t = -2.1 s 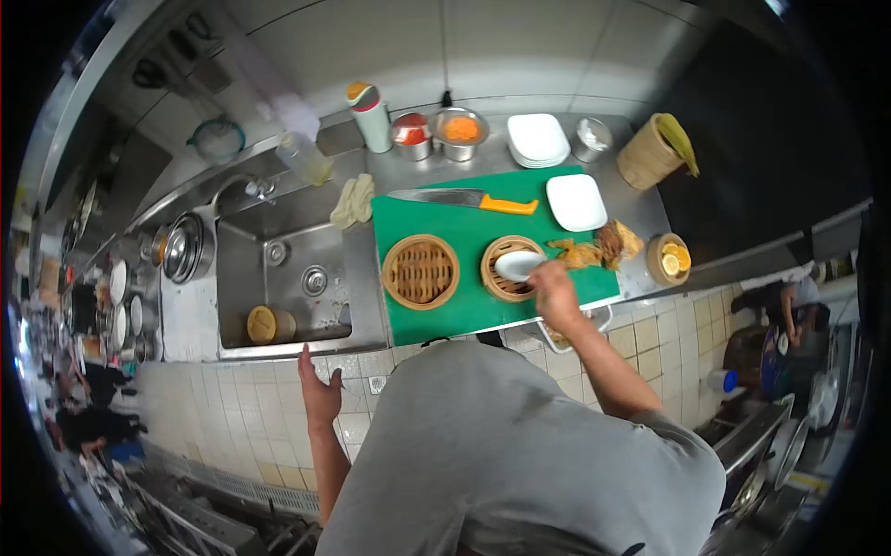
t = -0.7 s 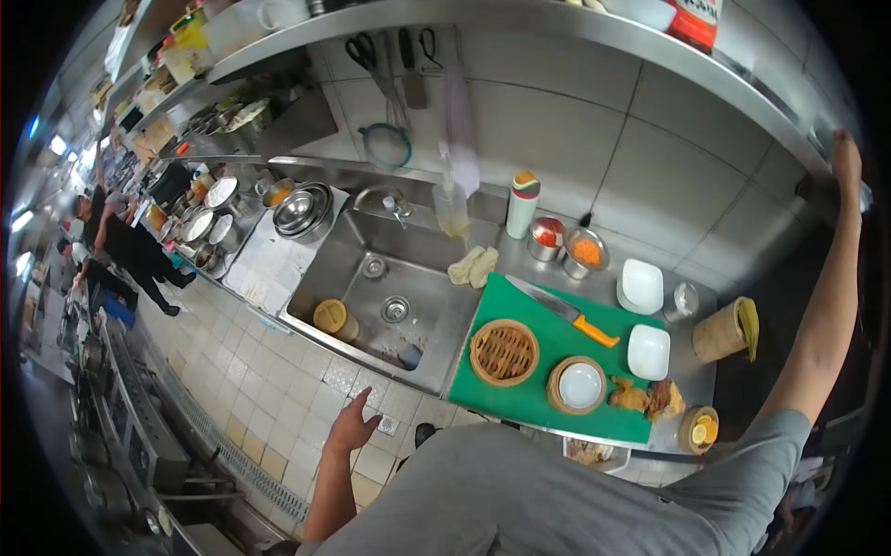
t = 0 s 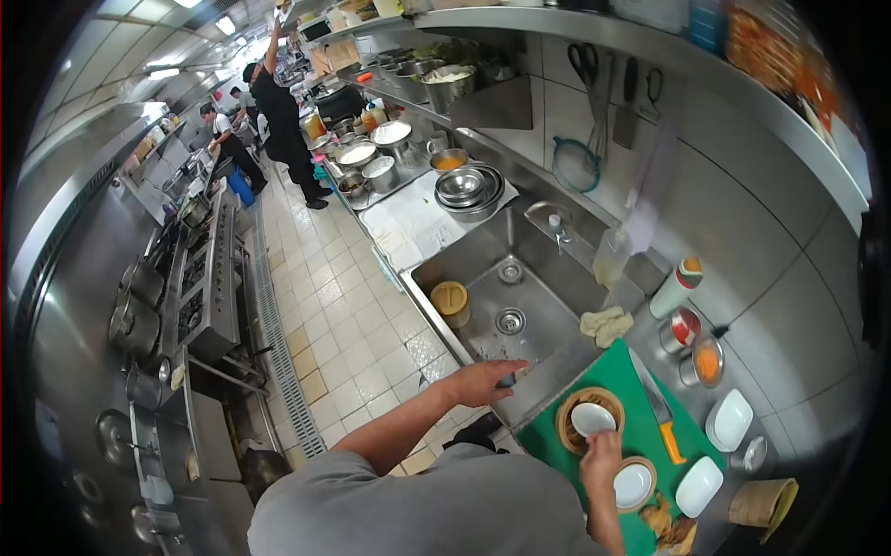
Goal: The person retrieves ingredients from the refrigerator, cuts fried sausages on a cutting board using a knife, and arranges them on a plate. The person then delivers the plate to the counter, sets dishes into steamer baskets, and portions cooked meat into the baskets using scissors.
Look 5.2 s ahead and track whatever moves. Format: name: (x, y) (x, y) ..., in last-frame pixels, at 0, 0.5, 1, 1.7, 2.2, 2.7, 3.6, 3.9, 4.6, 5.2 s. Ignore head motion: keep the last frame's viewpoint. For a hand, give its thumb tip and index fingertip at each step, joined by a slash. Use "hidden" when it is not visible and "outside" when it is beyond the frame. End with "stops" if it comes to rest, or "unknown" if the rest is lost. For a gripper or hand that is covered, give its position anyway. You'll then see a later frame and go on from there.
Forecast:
black-handled scissors: (585, 69) (585, 69) (575, 75) (621, 535) outside outside outside outside outside outside
plastic bag of yellowish meat pieces: (657, 517) (657, 517) (657, 517) (657, 517) (663, 523) (660, 547) (651, 544) (646, 536) (649, 531) (647, 522)
left hand: (507, 390)/(524, 359) (538, 240)/(546, 220) (578, 105)/(584, 95) (616, 503)/(623, 503) (655, 526)/(654, 514) (645, 548)/(653, 540) (656, 549)/(654, 541) (657, 536)/(661, 531) (660, 543)/(658, 540) outside
right hand: (596, 438)/(595, 437) (594, 433)/(595, 434) (550, 537)/(558, 539) (620, 540)/(623, 531) outside outside outside outside outside outside

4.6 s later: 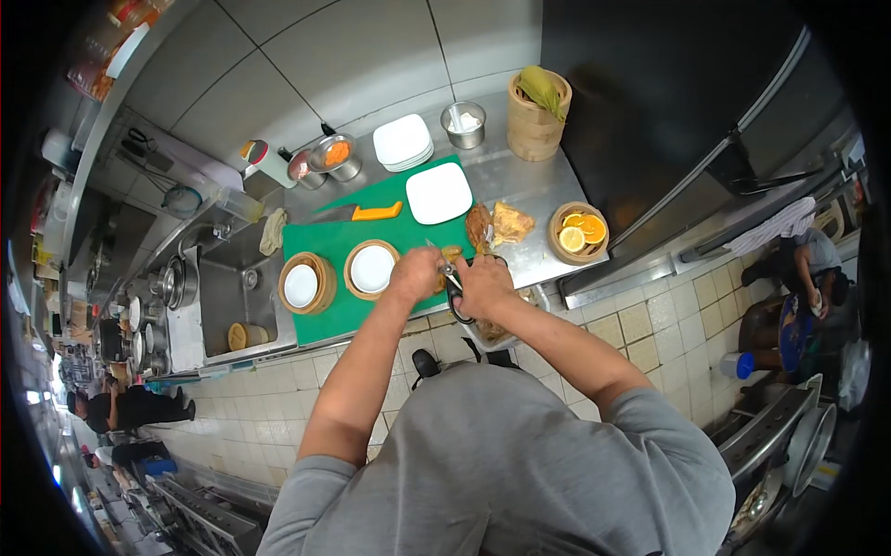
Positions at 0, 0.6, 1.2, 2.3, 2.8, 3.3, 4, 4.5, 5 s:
black-handled scissors: (450, 279) (544, 279) (536, 245) stops
plastic bag of yellowish meat pieces: (445, 264) (436, 262) (435, 259) (364, 274) (370, 274) (380, 269) (375, 266) stops
left hand: (437, 260)/(436, 261) (469, 333)/(462, 335) (437, 276)/(418, 264) (359, 286)/(342, 273) (366, 286)/(350, 280) (368, 280)/(358, 272) (370, 276)/(363, 266) (371, 274)/(362, 265) (351, 281)/(351, 263)
right hand: (464, 287)/(469, 265) (541, 296)/(549, 285) (448, 256)/(446, 242) (377, 267)/(359, 253) (379, 267)/(360, 248) (381, 268)/(363, 245) (370, 265)/(356, 235) (378, 264)/(360, 241) (369, 265)/(355, 243)

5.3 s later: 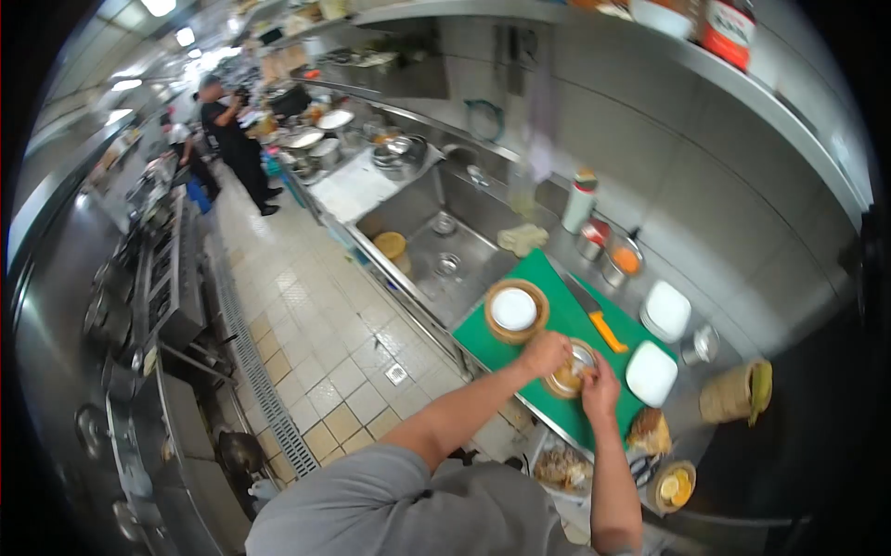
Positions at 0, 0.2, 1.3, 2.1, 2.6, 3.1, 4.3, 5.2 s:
black-handled scissors: (645, 467) (645, 467) (645, 467) (645, 467) (645, 467) (645, 467) (650, 468) (619, 460)
plastic bag of yellowish meat pieces: (572, 370) (574, 368) (578, 363) (583, 352) (610, 354) (605, 485) hidden hidden
plastic bag of dark brown meat: (645, 425) (645, 425) (645, 425) (645, 425) (645, 425) (645, 425) (635, 421) (608, 433)
left hand: (565, 350)/(567, 351) (569, 348)/(570, 350) (578, 343)/(577, 341) (575, 326)/(576, 327) (572, 341)/(577, 336) (589, 370)/(596, 368) (634, 432)/(651, 429) (608, 443)/(613, 436)
right hand: (585, 372)/(596, 348) (587, 371)/(600, 349) (601, 356)/(608, 345) (601, 353)/(612, 338) (622, 354)/(633, 343) (617, 490)/(620, 482) (645, 477)/(667, 471) (617, 455)/(631, 452)

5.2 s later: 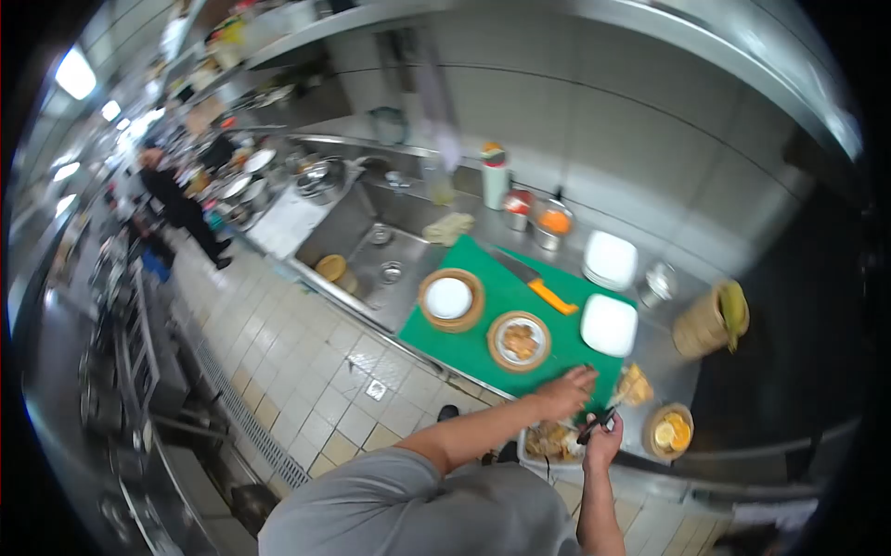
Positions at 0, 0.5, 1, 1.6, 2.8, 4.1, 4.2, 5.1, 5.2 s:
black-handled scissors: (599, 421) (597, 409) (596, 400) (601, 391) (588, 472) (575, 430) (576, 434) (569, 352) (569, 352)
plastic bag of dark brown meat: (579, 396) (574, 402) (574, 402) (575, 394) (560, 393) (557, 412) (552, 410) (417, 343) (413, 317)
knotted plastic bag end: hidden hidden hidden hidden (602, 397) (602, 397) (602, 397) (587, 443) hidden
left hand: (579, 407)/(583, 399) (571, 411)/(574, 408) (573, 405)/(577, 406) (565, 393)/(563, 394) (569, 398)/(572, 376) (553, 422)/(567, 391) (551, 424)/(560, 393) (407, 322)/(425, 319) (403, 294)/(413, 286)
right hand: (592, 417)/(608, 410) (581, 405)/(595, 393) (578, 398)/(595, 380) (585, 384)/(600, 370) (580, 477)/(586, 469) (568, 427)/(572, 432) (575, 428)/(579, 432) (590, 440)/(593, 438) (589, 438)/(593, 434)

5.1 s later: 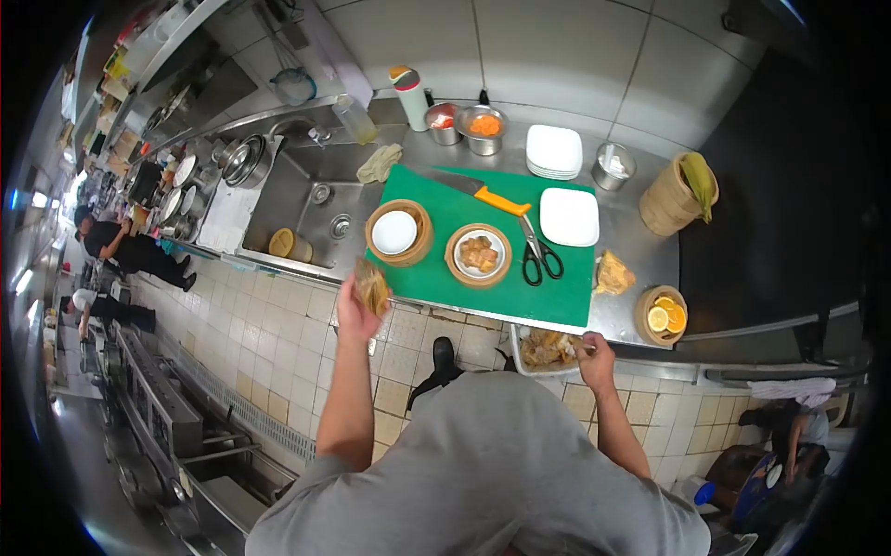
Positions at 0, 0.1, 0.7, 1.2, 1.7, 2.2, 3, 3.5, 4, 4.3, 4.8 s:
plastic bag of dark brown meat: (370, 288) (357, 263) (386, 225) (378, 230) (373, 219) (414, 196) hidden hidden hidden hidden hidden
small spoon: (440, 121) (440, 121) (440, 121) (440, 121) (440, 121) (440, 121) (440, 121) (436, 124) (438, 119) (439, 116) (396, 228)
left hand: (354, 270)/(371, 261) (340, 244)/(350, 232) (365, 238)/(363, 227) (359, 227)/(359, 226) (360, 211)/(361, 210) (337, 245)/(337, 236) (408, 227)/(417, 216) (393, 237)/(400, 198) (395, 232)/(392, 191) (384, 231)/(380, 192) (284, 314)/(264, 301)
right hand: (581, 341)/(583, 337) (579, 339)/(582, 333) (411, 220)/(410, 206) (401, 213)/(401, 214) (383, 203)/(384, 202) (426, 197)/(430, 184) (513, 341)/(516, 336) (430, 110)/(433, 109) (433, 110)/(435, 108) (428, 98)/(428, 99) (387, 217)/(388, 216)

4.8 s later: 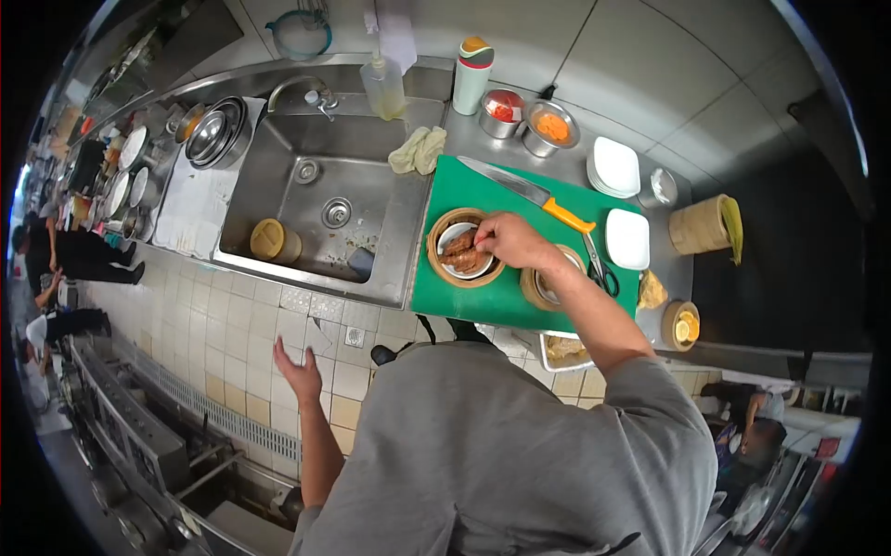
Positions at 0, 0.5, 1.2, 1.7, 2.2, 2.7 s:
small spoon: (472, 246) (562, 274) (506, 99) (501, 97) (495, 95) (470, 96)
left hand: (309, 347)/(279, 334) (278, 419)/(262, 415) (249, 385)/(234, 380) (308, 456)/(305, 456) (230, 360)/(225, 356) (252, 379)/(252, 375)
right hand: (483, 242)/(482, 240) (566, 268)/(572, 267) (512, 97)/(519, 97) (502, 90)/(503, 92) (512, 95)/(509, 96) (480, 243)/(470, 228)

